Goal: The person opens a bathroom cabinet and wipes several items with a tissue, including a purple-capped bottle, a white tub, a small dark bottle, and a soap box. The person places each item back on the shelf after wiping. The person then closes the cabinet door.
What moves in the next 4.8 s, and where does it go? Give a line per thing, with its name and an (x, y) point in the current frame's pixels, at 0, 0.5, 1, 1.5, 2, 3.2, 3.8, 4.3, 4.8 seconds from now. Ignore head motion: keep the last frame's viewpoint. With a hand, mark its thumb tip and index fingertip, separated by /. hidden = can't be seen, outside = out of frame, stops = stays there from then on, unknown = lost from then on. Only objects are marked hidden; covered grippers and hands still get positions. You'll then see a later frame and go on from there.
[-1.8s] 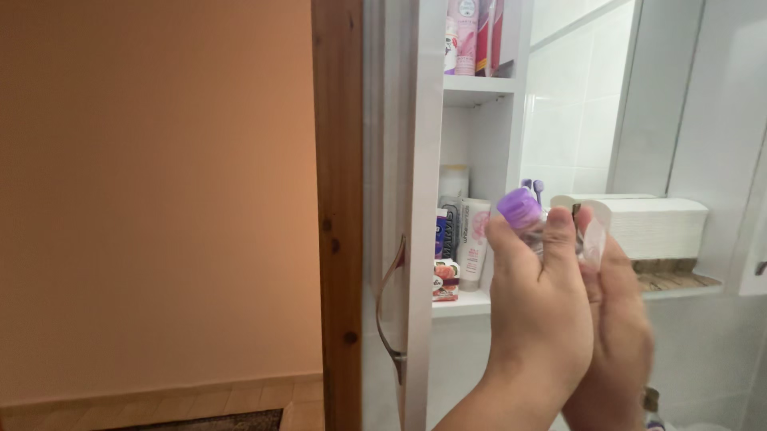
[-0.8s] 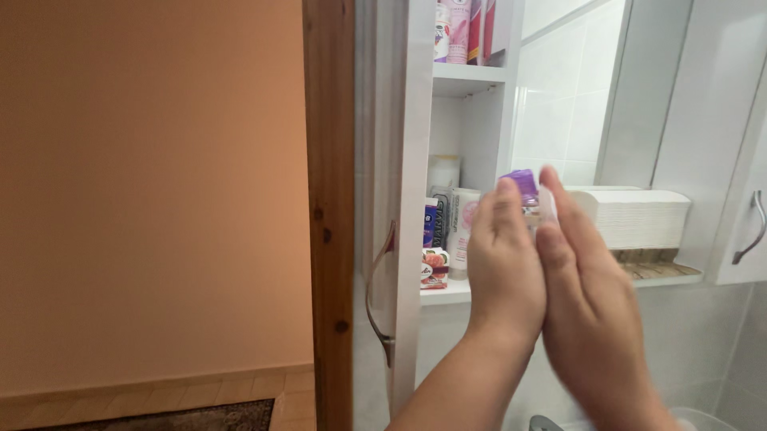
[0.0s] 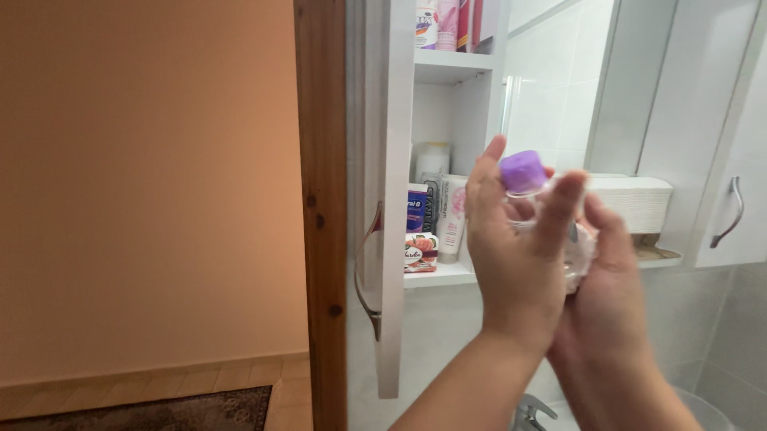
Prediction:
clear bottle with purple cap: (542, 218) (550, 229) (574, 284) (598, 242) (561, 261) outside (468, 0) (471, 14) (469, 12)
white tissue: (582, 254) (574, 238) (566, 223) (616, 217) (587, 198) outside hidden hidden outside
left hand: (575, 180)/(513, 152) (584, 212)/(545, 215) (546, 224)/(551, 240) (621, 234)/(586, 216) (516, 195)/(555, 210) (576, 103)/(515, 44) (506, 90)/(496, 35) (479, 133)/(470, 97) (458, 135)/(451, 126)
right hand: (592, 195)/(540, 175) (573, 246)/(537, 283) (564, 220)/(563, 185) (596, 169)/(544, 203) (545, 189)/(542, 182) outside outside outside outside

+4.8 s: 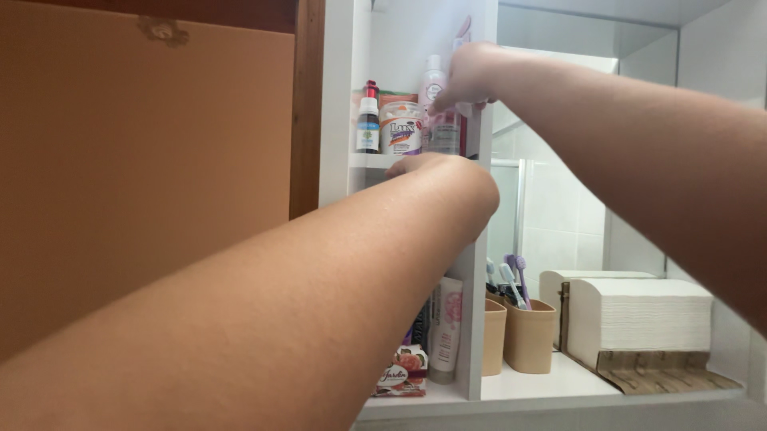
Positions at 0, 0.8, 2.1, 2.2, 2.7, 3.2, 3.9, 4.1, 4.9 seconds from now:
left hand: (432, 250)/(429, 236) (449, 236)/(443, 219) (452, 238)/(448, 222) (449, 238)/(447, 223) (448, 242)/(448, 226) (446, 244)/(449, 229) (451, 238)/(449, 218) (449, 241)/(451, 216) (441, 239)/(455, 193)
right hand: (438, 119)/(467, 107) (462, 121)/(462, 111) (457, 118)/(457, 100) (444, 118)/(456, 93) (426, 144)/(455, 101) (428, 139)/(459, 112) (431, 132)/(463, 99) (423, 112)/(451, 79) (405, 139)/(422, 93)

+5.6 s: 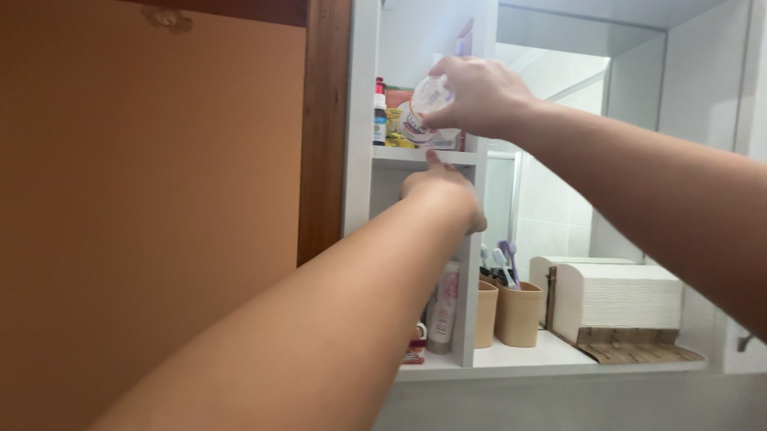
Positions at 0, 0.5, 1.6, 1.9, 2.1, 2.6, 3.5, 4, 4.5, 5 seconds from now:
white tissue: hidden (562, 200) outside outside outside outside outside outside outside outside
white cotton swab tub with orange label: (429, 113) (509, 186) outside outside outside outside outside (603, 423) outside outside
left hand: (465, 223)/(447, 168) (531, 220)/(465, 189) outside outside/(558, 418) outside outside (571, 406)/(576, 395) outside/(518, 343) (558, 380)/(584, 402) outside/(567, 411)
right hand: (428, 127)/(438, 72) (532, 187)/(523, 144) (563, 401)/(521, 395) (552, 391)/(522, 403) outside (622, 387)/(588, 415) (630, 410)/(595, 357) (644, 406)/(610, 398) (592, 409)/(568, 379) (626, 398)/(595, 400)

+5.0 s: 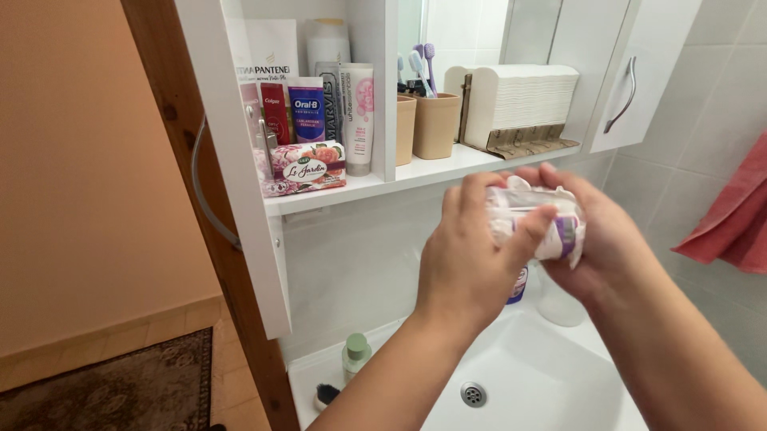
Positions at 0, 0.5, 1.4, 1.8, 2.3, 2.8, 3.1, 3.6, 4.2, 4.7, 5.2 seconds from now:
white tissue: (573, 227) (570, 246) (591, 279) (588, 270) (584, 258) (580, 244) (558, 262) (509, 302) (561, 203) (521, 276) (527, 294)
white cotton swab tub with orange label: (533, 223) (542, 217) (554, 270) (552, 241) (505, 210) (541, 237) (525, 227) (501, 234) (555, 256) (507, 226) (539, 235)
left hand: (549, 216)/(498, 187) (563, 219)/(497, 182) (581, 266)/(544, 208) (556, 219)/(494, 190) (458, 182)/(505, 195) (502, 202)/(533, 217) (484, 188)/(487, 210) (470, 180)/(541, 213) (562, 233)/(526, 250) (464, 189)/(479, 181) (594, 258)/(519, 209)
right hand: (550, 169)/(521, 177) (599, 170)/(550, 175) (562, 203)/(518, 223) (603, 186)/(539, 198) (517, 202)/(550, 147) (581, 145)/(489, 164) (578, 170)/(536, 169) (517, 213)/(545, 130) (570, 177)/(506, 169) (520, 219)/(483, 211) (510, 222)/(487, 226)

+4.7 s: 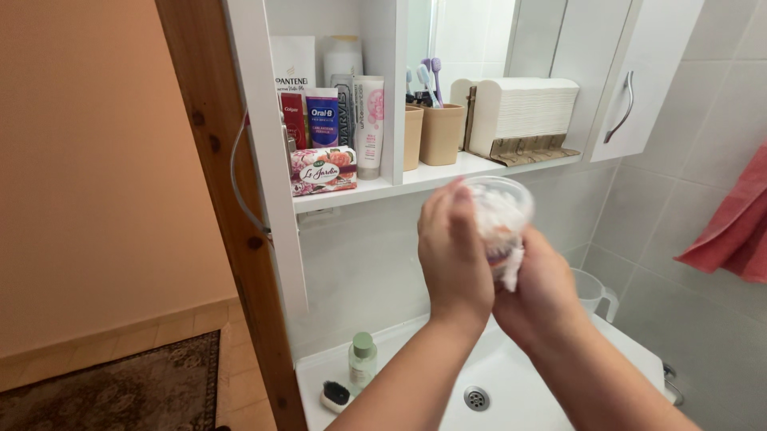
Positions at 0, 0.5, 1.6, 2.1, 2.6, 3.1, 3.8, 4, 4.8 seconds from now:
white tissue: (512, 268) (518, 285) (514, 191) (530, 204) (544, 151) (455, 145) (513, 196) (527, 184) (505, 234)
white cotton swab tub with orange label: (497, 221) (526, 229) (529, 239) (510, 237) (467, 156) (462, 186) (471, 212) (485, 219) (466, 199)
left hand: (458, 184)/(473, 181) (569, 244)/(507, 206) (562, 285)/(515, 217) (552, 267)/(503, 210) (502, 177)/(440, 117) (501, 196)/(447, 153) (494, 233)/(454, 186) (483, 192)/(471, 183) (421, 185)/(475, 190)
right hand: (510, 217)/(477, 210) (502, 220)/(482, 224) (532, 186)/(491, 178) (553, 206)/(517, 198) (559, 148)/(516, 140) (484, 156)/(463, 138) (522, 206)/(509, 188) (542, 180)/(524, 170) (502, 234)/(504, 211)

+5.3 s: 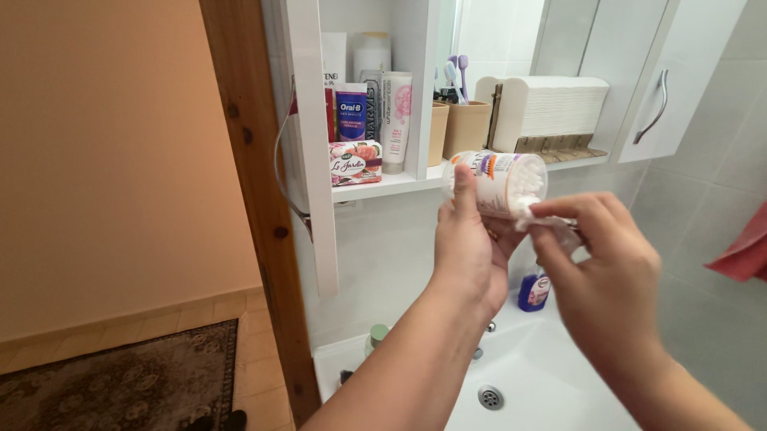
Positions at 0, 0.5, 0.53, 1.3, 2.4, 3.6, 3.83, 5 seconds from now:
white tissue: (548, 225) (521, 231) (523, 232) (574, 189) (541, 233) (584, 139) (563, 94) hidden
white cotton swab tub with orange label: (496, 183) (498, 184) (499, 184) (508, 167) (532, 164) (539, 166) (516, 100) outside
left hand: (455, 168)/(494, 178) (454, 171)/(496, 176) (455, 168)/(498, 175) (517, 151)/(473, 142) (559, 189)/(507, 134) (544, 142)/(482, 122) (539, 79)/(437, 58) outside
right hand: (538, 225)/(542, 206) (527, 240)/(530, 223) (528, 239)/(531, 223) (561, 188)/(568, 172) (543, 214)/(512, 211) (581, 140)/(576, 121) (549, 89)/(544, 44) outside

